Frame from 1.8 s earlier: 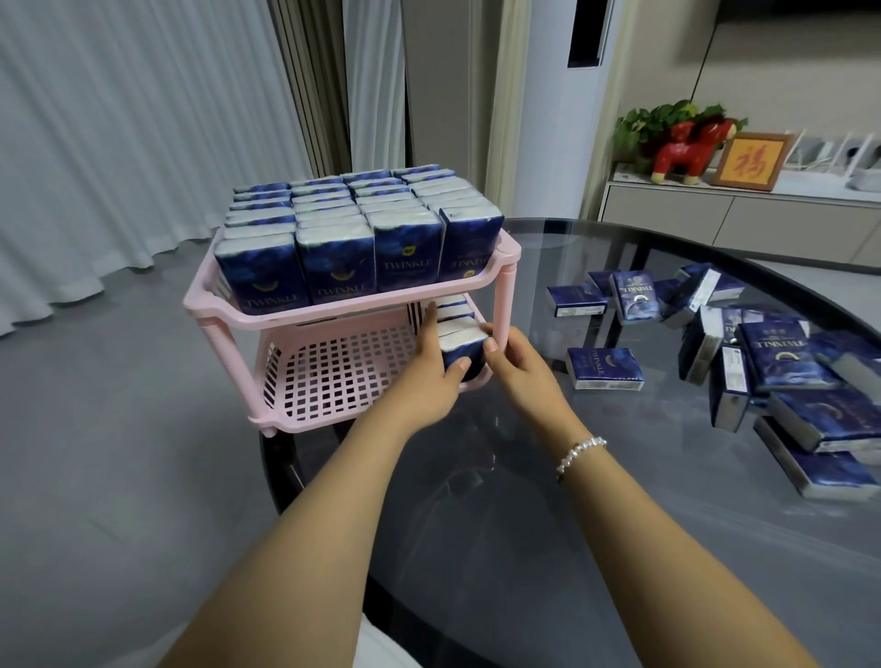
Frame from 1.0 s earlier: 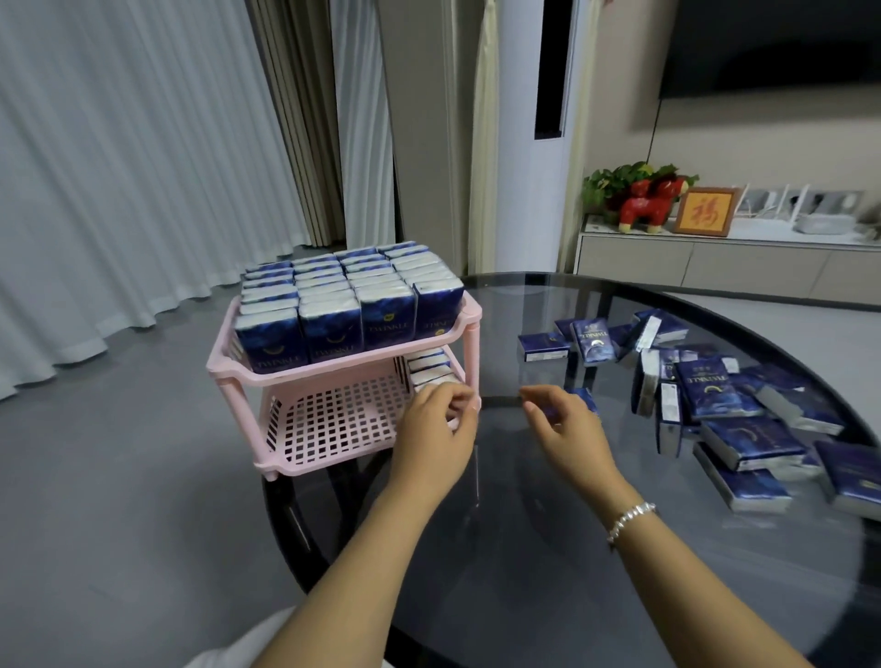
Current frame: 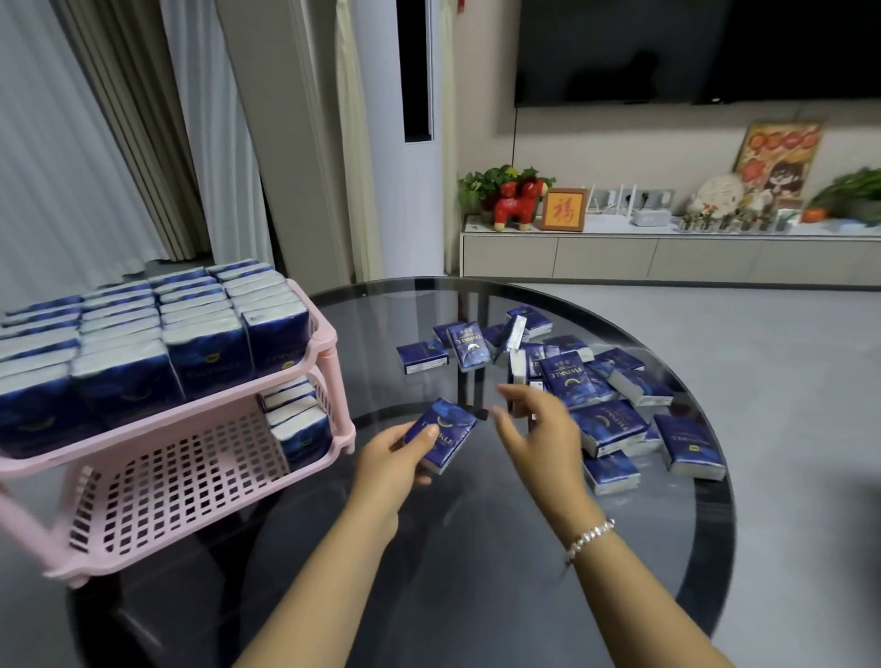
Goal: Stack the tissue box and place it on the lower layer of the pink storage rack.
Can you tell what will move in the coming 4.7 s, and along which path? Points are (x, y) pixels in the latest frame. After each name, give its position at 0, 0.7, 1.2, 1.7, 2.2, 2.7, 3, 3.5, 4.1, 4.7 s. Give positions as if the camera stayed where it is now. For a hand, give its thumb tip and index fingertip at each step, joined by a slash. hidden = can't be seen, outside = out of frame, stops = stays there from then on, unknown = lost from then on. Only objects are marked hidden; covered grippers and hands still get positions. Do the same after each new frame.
blue tissue pack: (440, 434) (448, 451) (464, 463) (453, 459) (429, 448) (417, 444) (426, 451) (398, 465) (369, 482) (223, 453)
blue tissue pack: (535, 390) (508, 438) (483, 459) (471, 454) (446, 440) (437, 436) (443, 445) (408, 466) (374, 501) (231, 464)
blue tissue pack: (608, 426) (608, 426) (608, 426) (593, 429) (522, 478) (521, 458) (474, 433) (432, 465) (387, 534) (245, 502)
left hand: (431, 430)/(431, 428) (444, 453)/(430, 435) (479, 460)/(457, 444) (467, 454)/(447, 442) (443, 440)/(426, 432) (433, 441)/(422, 428) (450, 448)/(450, 431) (431, 477)/(424, 438) (390, 572)/(357, 459) (242, 523)/(208, 450)
right hand: (494, 408)/(496, 386) (527, 447)/(533, 422) (523, 465)/(521, 451) (568, 437)/(589, 424) (509, 486)/(530, 448) (518, 447)/(508, 439) (488, 420)/(465, 418) (430, 461)/(430, 426) (394, 552)/(378, 472) (314, 438)/(335, 406)

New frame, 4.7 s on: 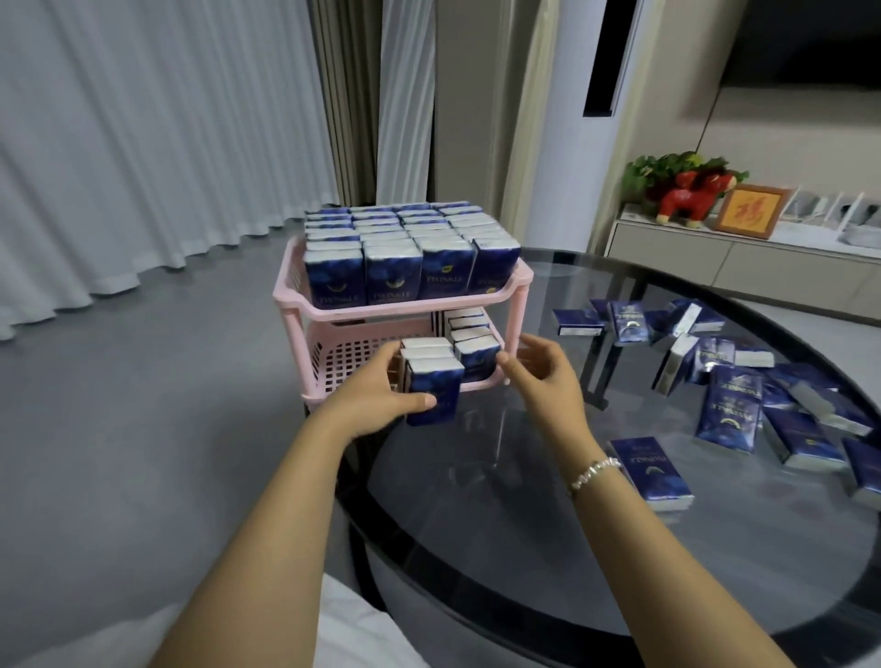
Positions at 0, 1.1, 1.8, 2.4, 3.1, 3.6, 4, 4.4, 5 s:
blue tissue pack: (425, 348) (418, 325) (419, 326) (423, 327) (423, 327) hidden hidden hidden hidden
blue tissue pack: (429, 358) (421, 327) (423, 329) (427, 331) (427, 331) hidden hidden hidden hidden
blue tissue pack: (434, 390) (426, 330) stops
blue tissue pack: (650, 474) (650, 474) (650, 474) (650, 474) (656, 454) (616, 433) (600, 414) (613, 421) (615, 422)
blue tissue pack: (728, 419) (728, 419) (728, 419) (728, 419) (728, 419) (739, 418) (716, 411) (689, 418) (633, 418)
left hand: (434, 403)/(413, 344) (421, 336)/(405, 316) (424, 340)/(401, 325) (541, 419)/(541, 412) (643, 455)/(640, 434) (619, 416)/(601, 409) (598, 398)/(589, 395) (603, 390)/(604, 400) (626, 406)/(614, 401)
right hand: (500, 355)/(517, 335) (506, 355)/(508, 347) (506, 358)/(510, 341) (599, 409)/(593, 382) (665, 461)/(670, 433) (713, 419)/(750, 412) (694, 419)/(729, 395) (706, 422)/(711, 399) (659, 400)/(647, 378)

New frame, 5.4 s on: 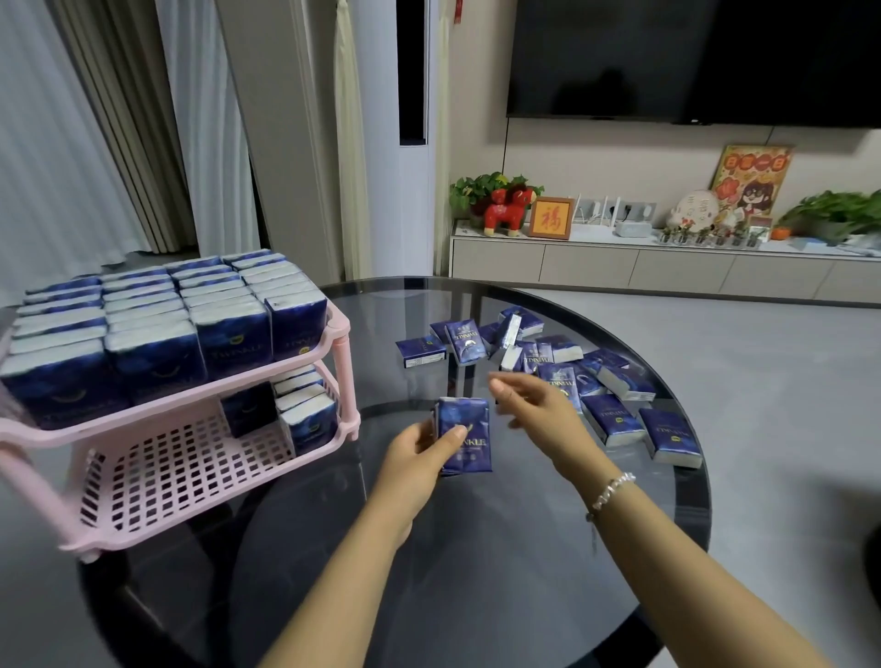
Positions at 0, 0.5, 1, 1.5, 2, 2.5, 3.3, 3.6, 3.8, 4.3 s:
blue tissue pack: (447, 438) (421, 430) (425, 441) (436, 436) (437, 445) (422, 444) (386, 448) (373, 460) (361, 466) (328, 477)
blue tissue pack: (464, 435) (438, 422) (447, 432) (456, 433) (458, 438) (443, 437) (401, 456) (382, 471) (364, 481) (328, 498)
blue tissue pack: (511, 361) (511, 376) (491, 407) (481, 423) (477, 426) (461, 425) (429, 447) (405, 462) (382, 474) (348, 498)
blue tissue pack: (613, 419) (613, 419) (613, 419) (613, 419) (606, 413) (554, 448) (510, 472) (450, 465) (417, 469) (365, 534)
left hand: (461, 427)/(459, 421) (435, 412)/(430, 415) (452, 422)/(429, 425) (490, 432)/(448, 425) (487, 435)/(451, 425) (475, 435)/(438, 426) (437, 454)/(405, 436) (420, 474)/(397, 437) (401, 489)/(376, 445) (361, 573)/(313, 471)
right hand: (492, 385)/(487, 375) (512, 370)/(519, 358) (506, 405)/(505, 398) (492, 426)/(504, 437) (595, 407)/(610, 412) (542, 461)/(565, 420) (505, 442)/(496, 425) (436, 436)/(435, 417) (399, 445)/(403, 424) (366, 559)/(334, 466)

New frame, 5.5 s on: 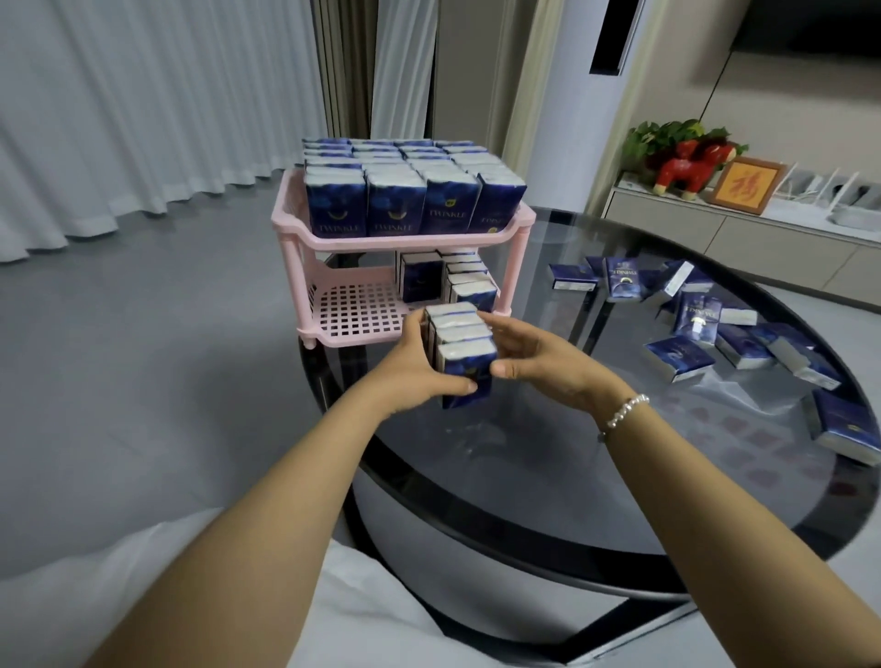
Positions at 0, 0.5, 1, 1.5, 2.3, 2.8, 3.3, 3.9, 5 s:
blue tissue pack: (449, 314) (408, 274) (421, 259) (427, 257) hidden hidden hidden hidden hidden
blue tissue pack: (456, 325) (414, 282) (424, 266) (428, 267) hidden hidden hidden hidden hidden
blue tissue pack: (461, 337) (420, 291) (428, 272) (429, 279) hidden hidden hidden hidden hidden
blue tissue pack: (467, 372) (426, 322) (430, 304) (430, 306) (450, 308) (435, 304) stops
blue tissue pack: (573, 277) (573, 277) (573, 277) (573, 277) (573, 277) (573, 277) (573, 277) (573, 277) (551, 260)
blue tissue pack: (622, 278) (622, 278) (622, 278) (622, 278) (622, 278) (622, 278) (622, 278) (622, 278) (585, 287)
blue tissue pack: (692, 278) (692, 278) (692, 278) (692, 278) (692, 278) (692, 278) (692, 278) (692, 278) (671, 267)
blue tissue pack: (672, 281) (672, 281) (672, 281) (672, 281) (672, 281) (672, 281) (672, 281) (672, 281) (632, 289)
blue tissue pack: (697, 318) (697, 318) (697, 318) (697, 318) (697, 318) (697, 318) (697, 318) (696, 312) (578, 429)
blue tissue pack: (804, 362) (804, 362) (804, 362) (804, 362) (804, 362) (804, 362) (777, 351) (748, 339) (677, 372)
blue tissue pack: (736, 313) (736, 313) (736, 313) (736, 313) (736, 313) (736, 313) (736, 313) (733, 285) (687, 372)
blue tissue pack: (742, 347) (742, 347) (742, 347) (742, 347) (742, 347) (742, 347) (742, 347) (696, 370) (604, 473)
left hand: (472, 391)/(432, 311) (440, 338)/(389, 275) (442, 322)/(423, 283) (436, 322)/(412, 244) (473, 305)/(451, 289) (558, 324)/(553, 301) (706, 318)/(700, 298) (739, 307)/(746, 289) (638, 264)/(615, 258)
right hand: (488, 372)/(471, 320) (498, 303)/(504, 291) (504, 305)/(504, 293) (502, 304)/(503, 293) (517, 310)/(521, 288) (621, 345)/(614, 329) (794, 347)/(797, 327) (752, 320)/(750, 306) (650, 264)/(656, 258)

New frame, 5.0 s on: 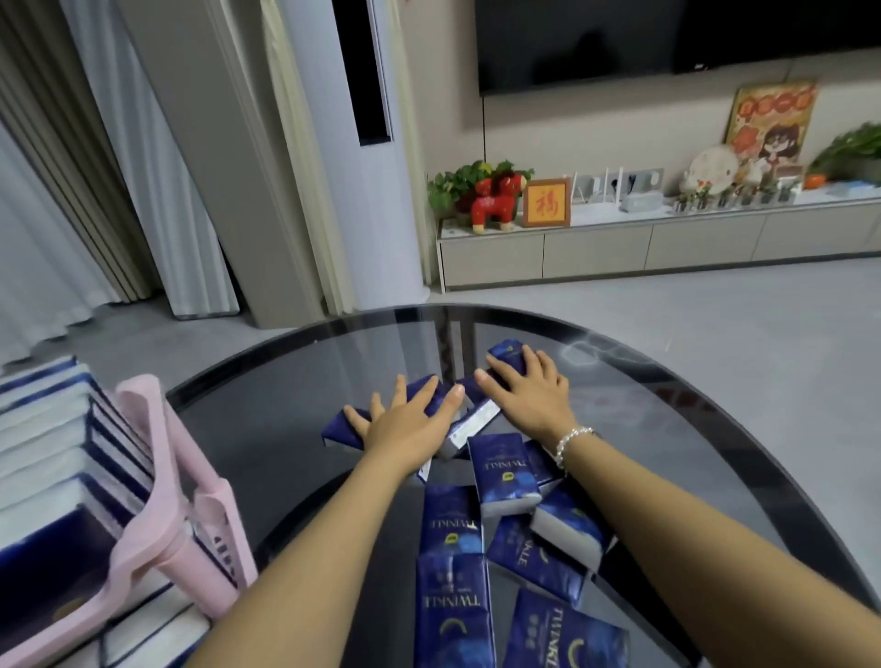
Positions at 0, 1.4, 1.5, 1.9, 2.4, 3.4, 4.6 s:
blue tissue pack: (347, 431) (364, 550) (362, 550) (352, 565) outside outside outside
blue tissue pack: (410, 443) outside stops
blue tissue pack: (507, 359) (500, 457) (501, 459) (509, 449) outside outside outside
blue tissue pack: (471, 419) (485, 630) stops
blue tissue pack: (454, 609) (454, 609) (454, 609) (454, 609) (454, 609) outside (431, 538)
left hand: (461, 390)/(438, 377) (377, 540)/(329, 504) (382, 541)/(332, 505) (357, 525)/(317, 481) outside outside outside
right hand: (478, 375)/(485, 355) (489, 472)/(515, 445) (492, 470)/(513, 441) (499, 461)/(501, 434) outside/(369, 614) outside outside

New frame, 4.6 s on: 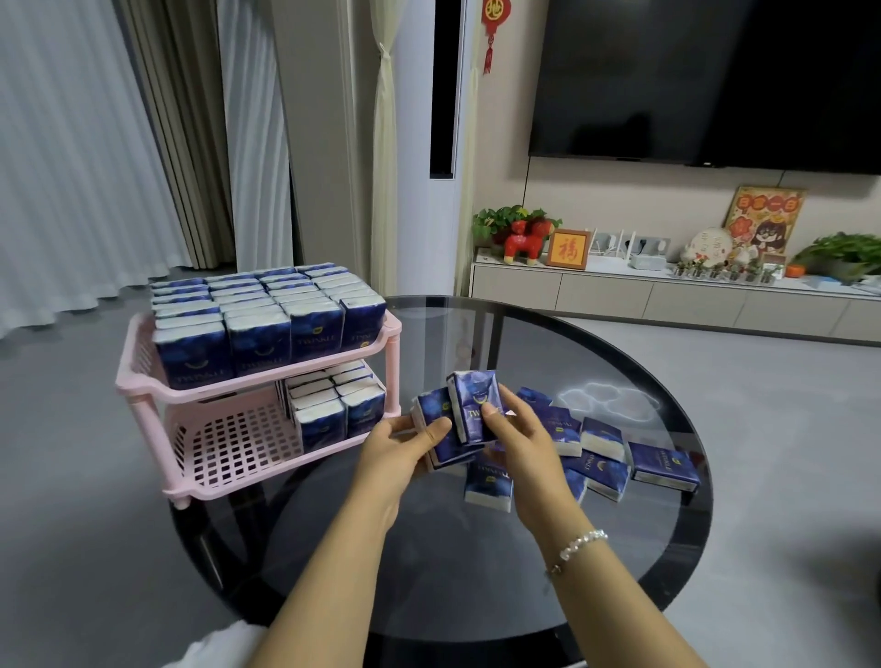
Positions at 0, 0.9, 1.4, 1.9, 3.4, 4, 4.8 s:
blue tissue pack: (425, 435) (373, 473) (372, 483) (336, 485) (347, 460) (360, 470) (247, 424)
blue tissue pack: (440, 424) (385, 466) (384, 476) (350, 479) (359, 475) (368, 481) (259, 433)
blue tissue pack: (489, 482) (489, 482) (485, 478) (466, 442) (381, 519) (390, 523) (292, 470)
blue tissue pack: (475, 406) (402, 455) (403, 465) (371, 467) (368, 490) (376, 494) (273, 445)
left hand: (446, 420)/(435, 418) (398, 452)/(399, 445) (401, 464)/(387, 455) (372, 465)/(351, 455) (388, 551)/(323, 461) (397, 561)/(335, 464) (295, 498)/(222, 427)
right hand: (481, 405)/(481, 390) (478, 443)/(477, 425) (474, 500)/(478, 437) (463, 438)/(463, 428) (405, 536)/(367, 439) (413, 538)/(360, 460) (288, 495)/(236, 413)

